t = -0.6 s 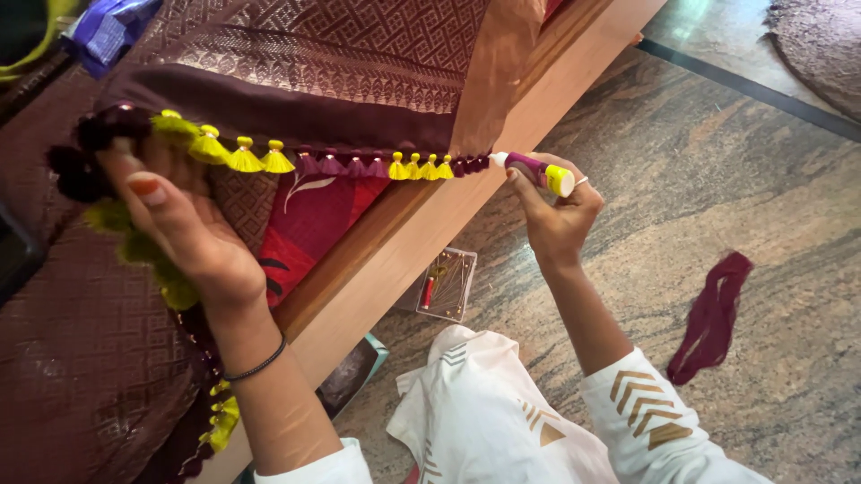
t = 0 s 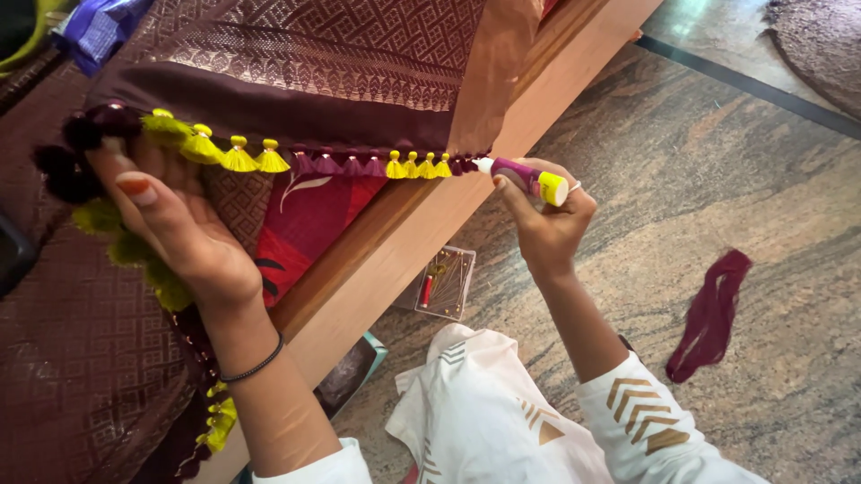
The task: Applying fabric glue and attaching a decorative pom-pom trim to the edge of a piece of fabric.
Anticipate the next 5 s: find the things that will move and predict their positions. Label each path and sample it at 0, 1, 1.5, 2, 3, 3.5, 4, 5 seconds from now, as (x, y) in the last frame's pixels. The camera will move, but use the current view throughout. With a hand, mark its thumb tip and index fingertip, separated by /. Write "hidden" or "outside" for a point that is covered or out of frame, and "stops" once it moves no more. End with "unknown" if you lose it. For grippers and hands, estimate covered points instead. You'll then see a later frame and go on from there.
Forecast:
purple and yellow glue bottle: (525, 177) (546, 176) (532, 174) (525, 174) (514, 173) (518, 171) (501, 170) (494, 169)
left hand: (129, 193)/(97, 114) (126, 198)/(97, 118) (119, 203)/(91, 120) (120, 197)/(84, 113) (140, 184)/(97, 117) (139, 183)/(95, 120) (144, 180)/(99, 122) (151, 180)/(106, 123)
right hand: (503, 179)/(518, 164) (521, 177)/(539, 160) (512, 175)/(526, 160) (503, 174)/(518, 160) (490, 172)/(503, 159) (495, 171)/(508, 158) (476, 174)/(491, 157) (468, 173)/(481, 158)

